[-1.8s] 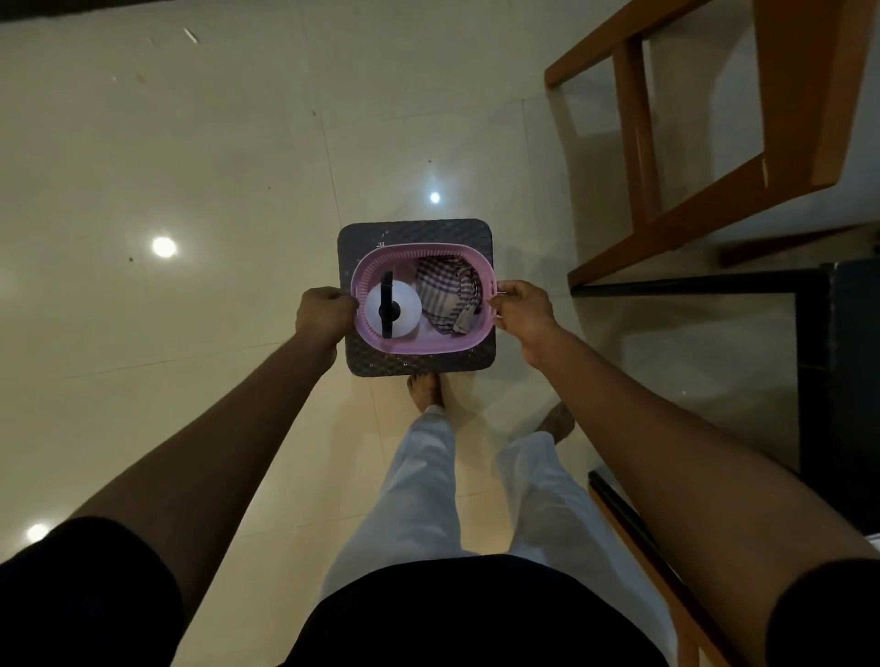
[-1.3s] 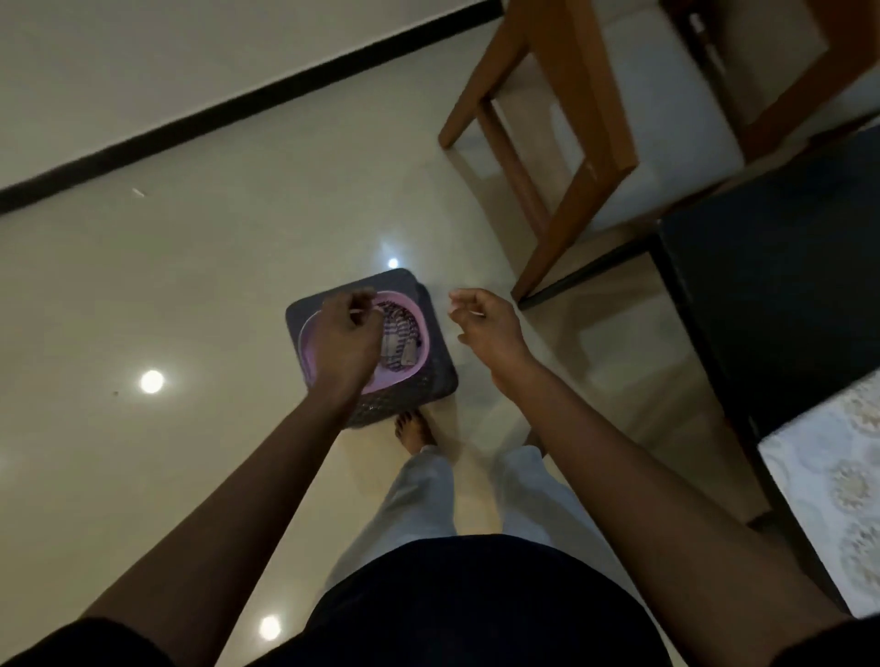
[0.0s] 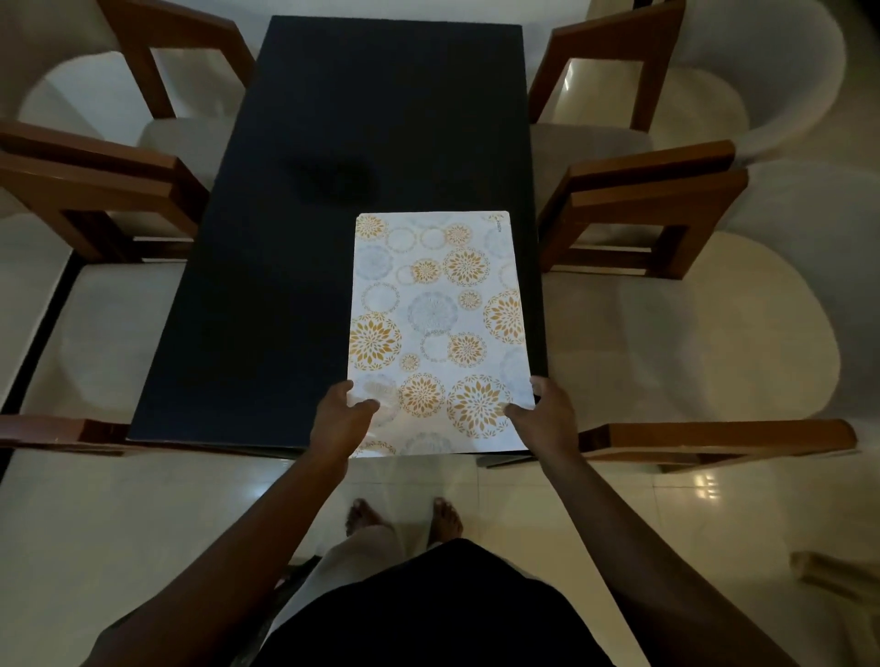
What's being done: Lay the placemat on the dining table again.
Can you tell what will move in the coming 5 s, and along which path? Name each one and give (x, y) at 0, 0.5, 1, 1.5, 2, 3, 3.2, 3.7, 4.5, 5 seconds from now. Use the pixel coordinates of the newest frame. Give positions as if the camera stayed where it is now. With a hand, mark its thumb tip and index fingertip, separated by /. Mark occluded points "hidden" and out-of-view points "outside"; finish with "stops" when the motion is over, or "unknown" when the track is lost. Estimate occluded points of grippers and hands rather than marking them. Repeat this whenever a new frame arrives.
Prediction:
white placemat with gold circles: (436, 325) (429, 301) (364, 181) (319, 114) (325, 103) (318, 91) stops
purple floral placemat: hidden (434, 287) (434, 287) (434, 287) (434, 287) (434, 287) (434, 287) (434, 287) (440, 329) (434, 328)
left hand: (374, 399)/(355, 384) (345, 374)/(350, 359) (268, 244)/(269, 235) (238, 149)/(240, 147) (248, 141)/(244, 139) (240, 130)/(227, 127) (268, 163)/(260, 159) (357, 357)/(361, 344) (355, 386)/(354, 370) (341, 367)/(349, 366)
right hand: (505, 403)/(530, 379) (519, 358)/(519, 346) (428, 229)/(436, 219) (363, 146)/(375, 145) (371, 143)/(379, 140) (364, 137)/(380, 139) (377, 177)/(384, 171) (479, 360)/(487, 341) (497, 391)/(516, 373) (502, 383)/(519, 373)

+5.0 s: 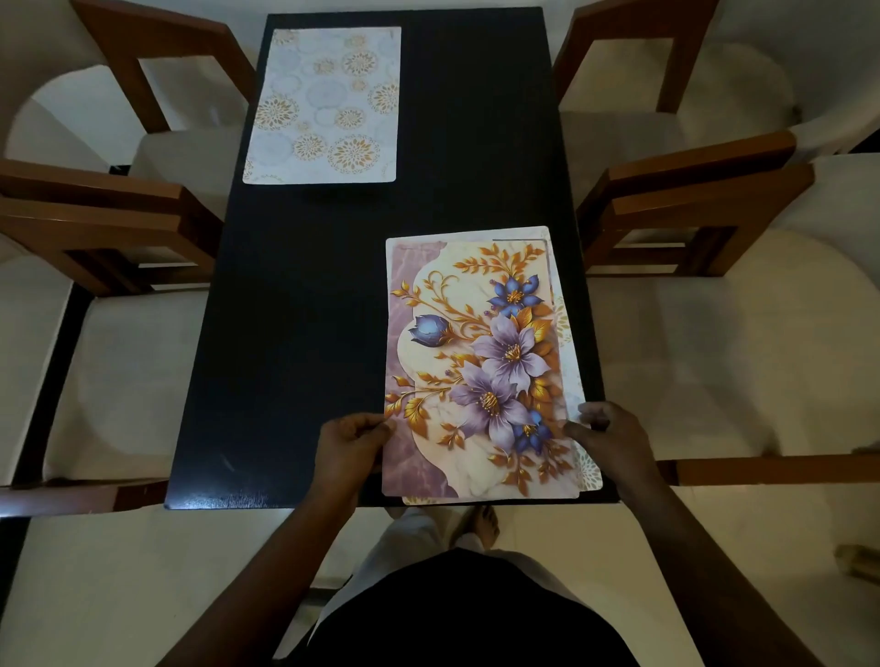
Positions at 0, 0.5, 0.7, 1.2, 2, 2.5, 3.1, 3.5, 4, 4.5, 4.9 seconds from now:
purple floral placemat: (476, 360) (469, 362) (469, 363) (467, 363) (481, 178) (477, 106) (479, 104) (479, 102) stops
left hand: (389, 424)/(396, 422) (389, 433)/(382, 418) (393, 432)/(385, 427) (371, 417)/(377, 405) (390, 225)/(392, 218) (414, 135)/(409, 130) (420, 137)/(412, 136) (420, 137)/(412, 139) (419, 141)/(410, 140) (424, 156)/(423, 155) (401, 311)/(399, 306)
right hand: (561, 426)/(576, 412) (534, 441)/(553, 420) (538, 438)/(555, 421) (539, 434)/(552, 426) (547, 245)/(551, 246) (544, 135)/(542, 135) (543, 136)/(549, 140) (546, 133)/(548, 141) (547, 134)/(550, 145) (534, 164)/(548, 154) (527, 341)/(538, 332)

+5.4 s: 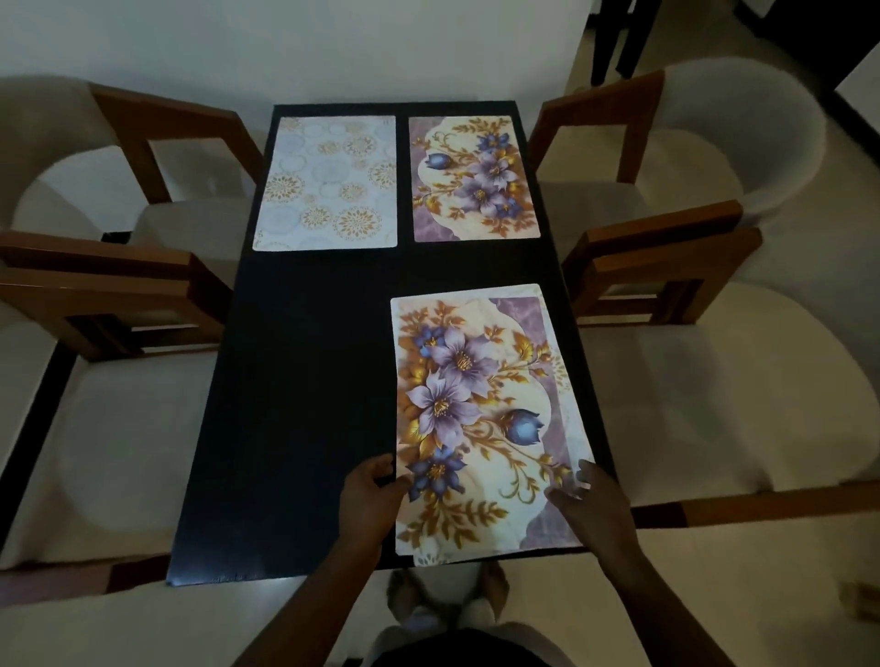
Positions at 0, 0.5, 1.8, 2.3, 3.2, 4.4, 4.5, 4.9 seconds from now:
purple floral placemat: (477, 415) (448, 416) (326, 381) (317, 380) (305, 372) stops
white placemat with gold circles: (568, 399) (568, 399) (568, 399) (568, 399) (486, 422) (477, 379) stops
left hand: (408, 481)/(408, 465) (374, 464)/(385, 457) (217, 429)/(220, 432) (214, 429)/(217, 432) (413, 468)/(402, 463) (415, 402)/(410, 402) stops
right hand: (545, 492)/(574, 468) (540, 470)/(544, 474) (381, 427)/(387, 425) (381, 429)/(386, 428) (559, 439)/(580, 417) (570, 382)/(576, 380) stops

